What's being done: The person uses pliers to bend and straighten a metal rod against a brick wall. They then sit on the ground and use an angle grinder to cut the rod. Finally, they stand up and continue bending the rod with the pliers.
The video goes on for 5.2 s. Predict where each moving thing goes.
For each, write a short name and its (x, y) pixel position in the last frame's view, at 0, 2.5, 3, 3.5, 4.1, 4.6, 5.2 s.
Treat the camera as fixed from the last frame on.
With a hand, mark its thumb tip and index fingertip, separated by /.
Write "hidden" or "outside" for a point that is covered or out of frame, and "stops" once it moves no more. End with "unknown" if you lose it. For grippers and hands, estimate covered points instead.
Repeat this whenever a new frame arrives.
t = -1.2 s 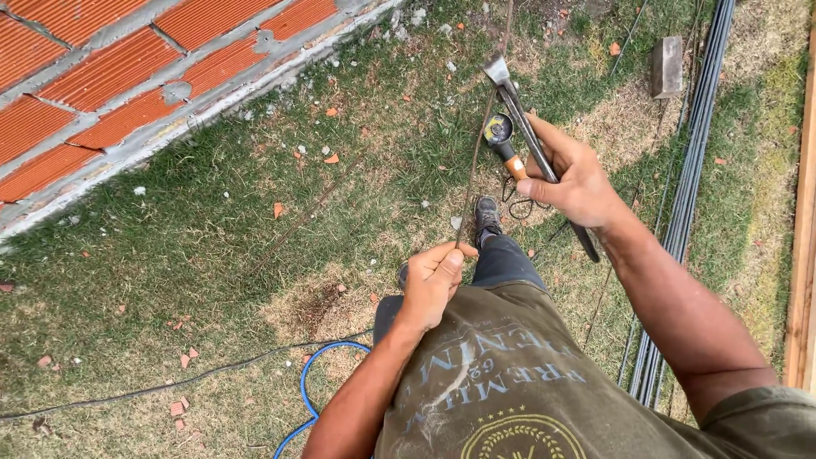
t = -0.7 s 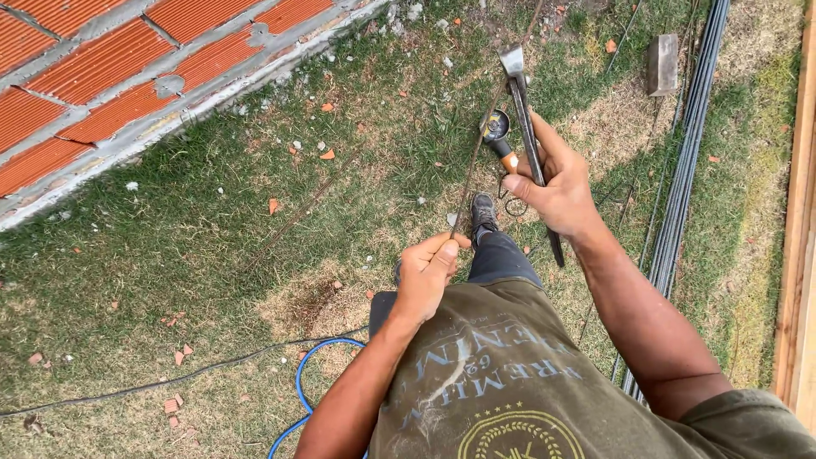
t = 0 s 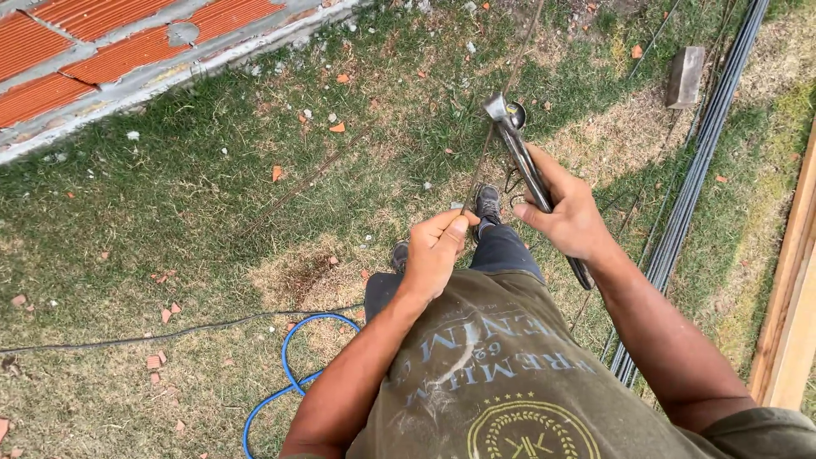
long steel pincer pliers: (530, 176) hidden hidden (600, 23) (674, 49) (691, 57) (710, 36)
thin rusty metal rod: (492, 128) (479, 151) (495, 97) (579, 29) outside outside outside
left hand: (462, 222)/(477, 221) (463, 211)/(478, 209) (482, 167)/(497, 165) (552, 93)/(561, 91) (624, 81)/(633, 72) (649, 47)/(662, 44) (661, 16)/(674, 17)

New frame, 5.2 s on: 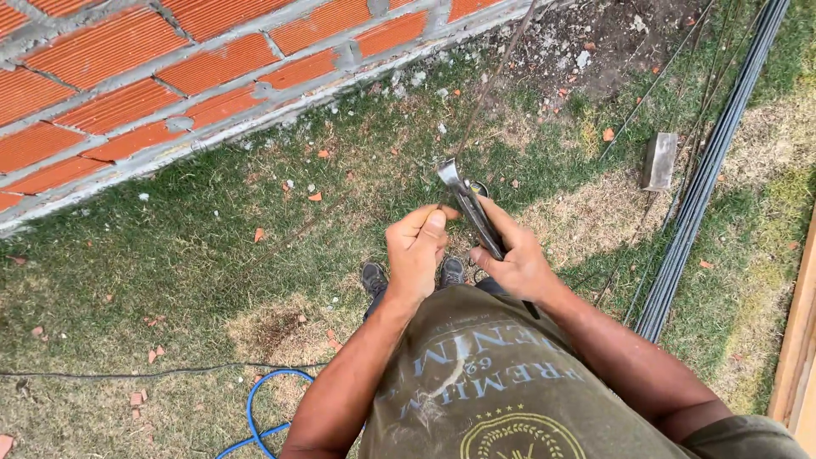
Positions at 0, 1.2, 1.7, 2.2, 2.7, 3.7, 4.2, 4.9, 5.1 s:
long steel pincer pliers: (485, 229) (643, 124) (656, 113) (623, 111) (608, 106) (682, 95) (661, 92) (637, 86) (628, 88)
thin rusty metal rod: (477, 105) (543, 115) (550, 124) (543, 120) (538, 114) (550, 128) (539, 131) (541, 125) (541, 124)
left hand: (440, 212)/(455, 212) (452, 264)/(464, 266) (457, 270)/(468, 277) (464, 264)/(476, 267) (460, 259)/(473, 262) (455, 280)/(466, 284) (457, 277)/(469, 282) (462, 269)/(473, 274) (464, 266)/(476, 272)
right hand: (466, 247)/(471, 190) (614, 159)/(630, 80) (630, 151)/(640, 69) (592, 136)/(627, 72) (577, 129)/(620, 74) (650, 133)/(683, 49) (625, 131)/(650, 51) (596, 115)/(654, 47) (588, 108)/(644, 40)

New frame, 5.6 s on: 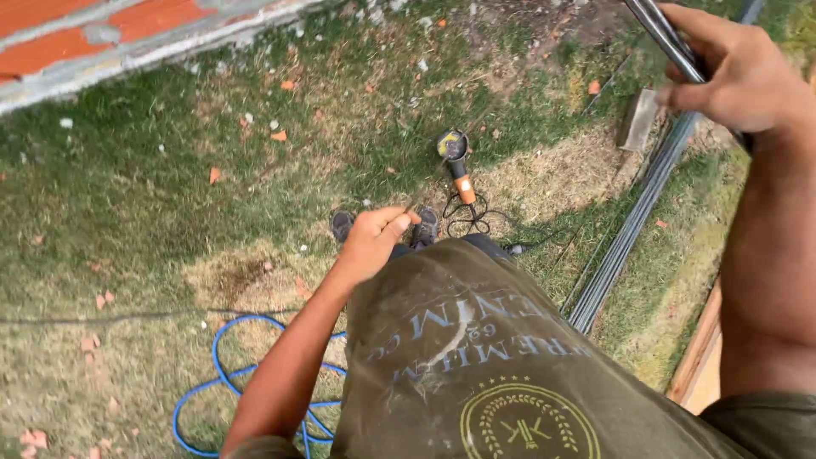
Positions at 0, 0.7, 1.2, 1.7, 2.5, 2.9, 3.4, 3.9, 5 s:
long steel pincer pliers: (681, 54) (455, 153) (452, 81) (507, 96) (362, 103) (382, 151) (434, 159) (413, 185) (409, 201)
thin rusty metal rod: (491, 105) (405, 124) (371, 66) (330, 87) (284, 61) (285, 81) (350, 92) (337, 98) (343, 113)
left hand: (406, 217)/(417, 224) (393, 183)/(407, 179) (368, 116)/(385, 102) (347, 113)/(358, 98) (336, 161)/(361, 178) (330, 154)/(357, 164) (379, 188)/(395, 191) (365, 181)/(377, 178) (360, 202)/(381, 211)
right hand: (662, 102)/(649, 11) (451, 184)/(446, 120) (440, 110)/(425, 57) (421, 85)/(441, 72) (402, 141)/(345, 80) (411, 186)/(362, 128) (436, 187)/(397, 133) (421, 218)/(396, 158) (410, 228)/(383, 172)

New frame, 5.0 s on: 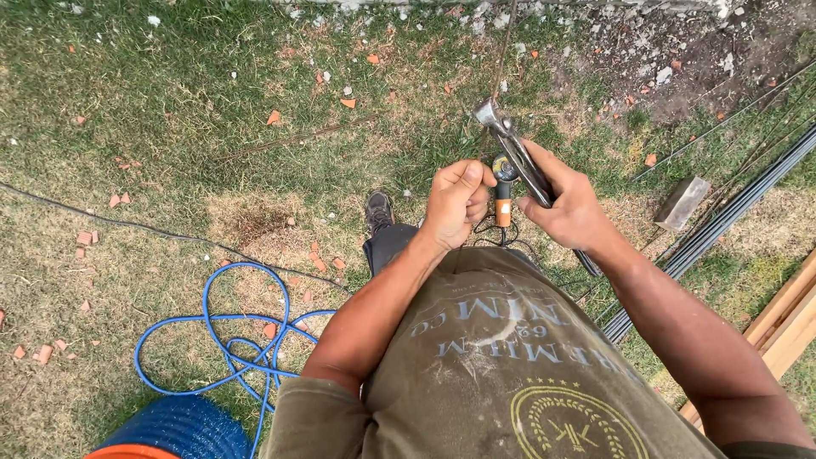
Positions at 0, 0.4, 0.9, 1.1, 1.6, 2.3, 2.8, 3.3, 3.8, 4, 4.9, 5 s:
long steel pincer pliers: (530, 176) (517, 181) (527, 184) (531, 187) (609, 161) (592, 153) (606, 125) (573, 154) (542, 176) (533, 175) (574, 156) (578, 154)
thin rusty metal rod: (500, 74) (503, 72) (542, 39) (547, 18) outside outside outside (552, 41) (529, 47) (532, 42) (588, 22) (571, 25)
left hand: (477, 164)/(492, 179) (471, 164)/(485, 183) (485, 164)/(496, 185) (488, 166)/(497, 186) (514, 167)/(522, 188) (500, 149)/(503, 173) (484, 178)/(488, 200) (498, 142)/(507, 162) (493, 130)/(503, 153) (492, 121)/(503, 146) (504, 129)/(513, 150) (506, 134)/(514, 160)
right hand: (519, 202)/(518, 140) (503, 206)/(508, 145) (511, 211)/(521, 156) (520, 213)/(530, 160) (586, 184)/(596, 107) (562, 174)/(591, 101) (579, 149)/(618, 70) (562, 183)/(572, 109) (536, 207)/(537, 143) (526, 204)/(531, 141) (550, 187)/(571, 116) (556, 185)/(573, 108)

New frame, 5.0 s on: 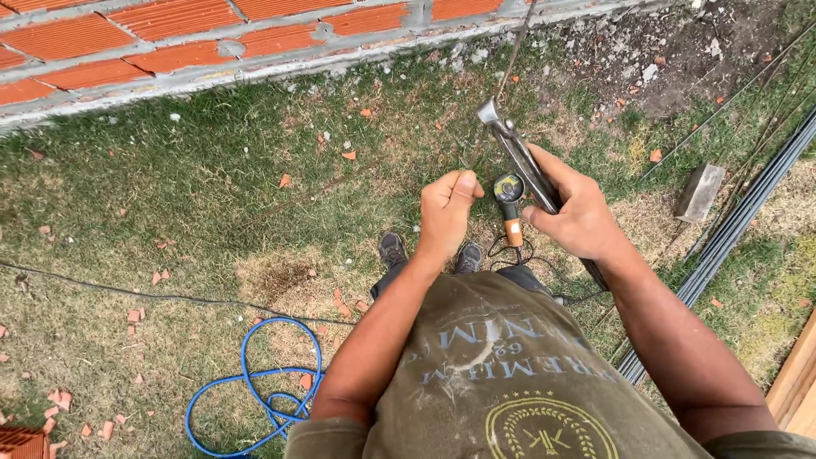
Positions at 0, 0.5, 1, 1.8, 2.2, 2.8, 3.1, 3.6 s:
long steel pincer pliers: (539, 185) (542, 185) (535, 178) (541, 150) (513, 148) (500, 149) (493, 153) (487, 149)
thin rusty metal rod: (506, 77) (507, 77) (560, 10) (525, 9) outside outside outside outside
left hand: (470, 177)/(484, 198) (477, 175)/(490, 195) (482, 160)/(496, 175) (479, 129)/(490, 133) (458, 123)/(465, 121) (443, 122)/(448, 120) (449, 120)/(456, 118) (449, 115)/(461, 116)
right hand: (526, 215)/(525, 145) (533, 213)/(529, 149) (523, 204)/(530, 144) (531, 178)/(531, 113) (508, 177)/(510, 117) (487, 177)/(492, 115) (478, 180)/(490, 119) (471, 172)/(485, 109)

